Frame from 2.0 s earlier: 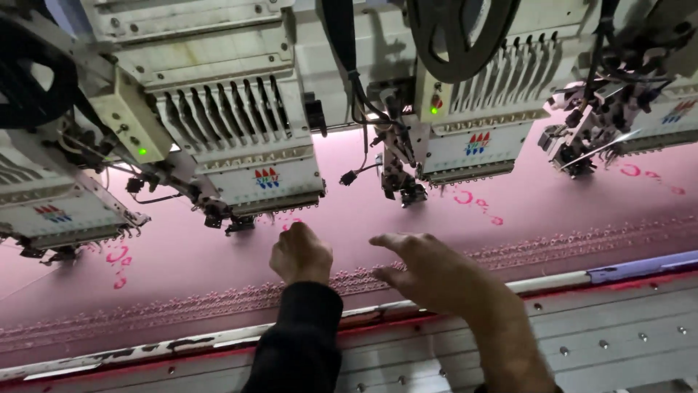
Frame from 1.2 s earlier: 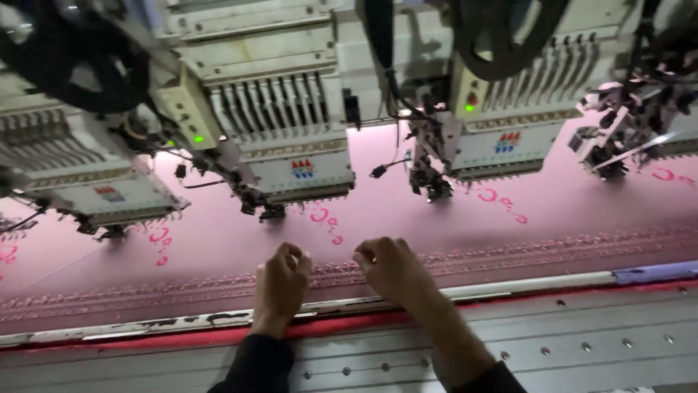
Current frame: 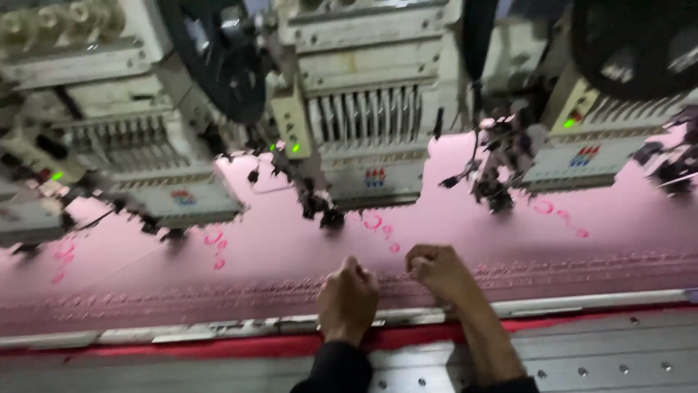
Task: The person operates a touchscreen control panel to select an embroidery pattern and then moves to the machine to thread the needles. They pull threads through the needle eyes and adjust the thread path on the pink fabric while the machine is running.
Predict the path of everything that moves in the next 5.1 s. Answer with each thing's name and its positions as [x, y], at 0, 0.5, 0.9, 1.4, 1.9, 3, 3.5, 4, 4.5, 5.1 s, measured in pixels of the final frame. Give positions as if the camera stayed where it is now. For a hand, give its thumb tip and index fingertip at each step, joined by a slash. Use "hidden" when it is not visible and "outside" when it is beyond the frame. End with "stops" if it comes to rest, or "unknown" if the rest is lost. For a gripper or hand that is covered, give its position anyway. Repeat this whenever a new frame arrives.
thin pale pink thread: [131, 262] [131, 262] [131, 262] [131, 262] [131, 262] [131, 262] [131, 262] [131, 262] [316, 219] [297, 252]
left hand: [363, 274]/[361, 277] [412, 267]/[406, 260] [430, 317]/[429, 331] [422, 273]/[413, 305] [397, 238]/[411, 232] [396, 260]/[379, 291] [229, 267]/[223, 295] [243, 252]/[231, 258] [294, 239]/[292, 231] [352, 228]/[354, 231]
right hand: [419, 267]/[407, 274] [438, 288]/[440, 303] [422, 246]/[409, 242] [446, 248]/[431, 251] [442, 268]/[430, 275] [404, 251]/[386, 251] [284, 268]/[275, 265] [286, 263]/[278, 258] [352, 245]/[351, 239] [392, 241]/[393, 245]

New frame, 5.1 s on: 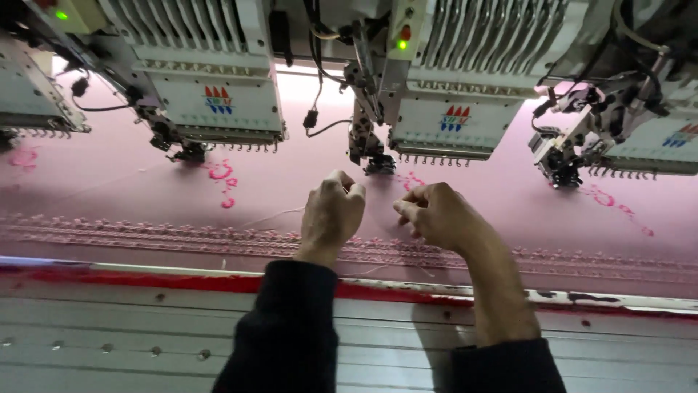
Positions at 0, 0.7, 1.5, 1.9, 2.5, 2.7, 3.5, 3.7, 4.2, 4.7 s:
thin pale pink thread: [290, 212] [386, 178] [425, 194] [383, 160] [266, 200] [259, 187] [313, 171] [305, 177] [312, 174] [305, 180]
left hand: [358, 188]/[358, 193] [384, 184]/[388, 188] [420, 203]/[432, 203] [372, 154]/[379, 138] [203, 167]/[210, 156] [225, 176]/[235, 163] [305, 177]/[303, 195] [289, 180]/[289, 187] [305, 186]/[292, 179] [289, 186]/[293, 193]
right hand: [399, 209]/[397, 215] [404, 210]/[401, 218] [432, 162]/[433, 160] [372, 164]/[369, 171] [299, 206]/[289, 209] [288, 197]/[284, 198] [325, 213]/[324, 214] stops

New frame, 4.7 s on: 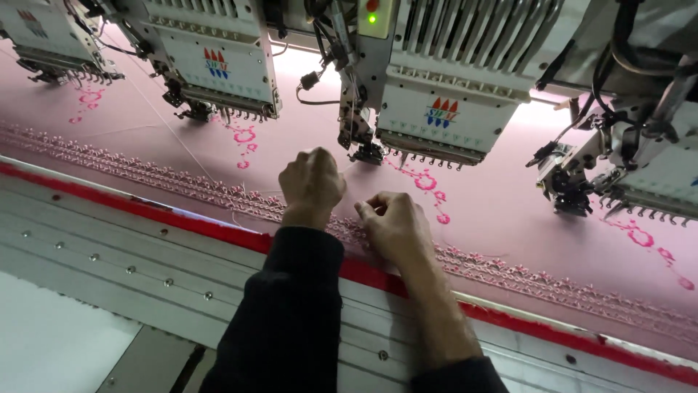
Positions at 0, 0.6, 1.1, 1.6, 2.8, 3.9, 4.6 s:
thin pale pink thread: [348, 169] [352, 165] [349, 174] [362, 160] [359, 154] [364, 157] [325, 147]
left hand: [331, 172]/[334, 180] [342, 165]/[323, 165] [337, 181]/[337, 189] [361, 156]/[360, 164] [354, 152]/[357, 168] [361, 150]/[371, 158] [312, 134]/[306, 147]
right hand: [357, 206]/[359, 211] [357, 208]/[357, 212] [353, 212]/[355, 215] [353, 212]/[358, 218] [335, 217]/[342, 222] [335, 218]/[341, 222] [325, 219]/[330, 224]

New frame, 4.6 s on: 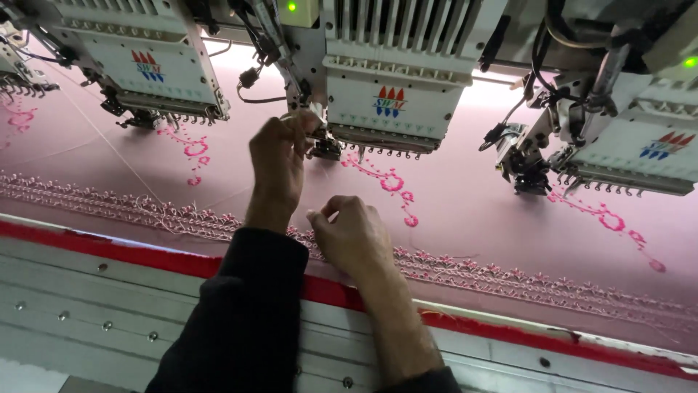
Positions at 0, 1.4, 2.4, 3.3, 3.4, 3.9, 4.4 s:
thin pale pink thread: [308, 144] [302, 166] [308, 161] [280, 184] [277, 184] [286, 207] [311, 205]
left hand: [293, 132]/[288, 145] [272, 189]/[285, 195] [277, 168]/[276, 173] [246, 193]/[261, 192] [243, 194]/[259, 190] [271, 208]/[283, 197] [292, 209]/[298, 216]
right hand: [314, 216]/[319, 221] [308, 213]/[311, 206] [308, 217]/[307, 210] [307, 216]/[305, 211] [308, 214]/[305, 211] [313, 225]/[314, 229] [328, 204]/[328, 204]

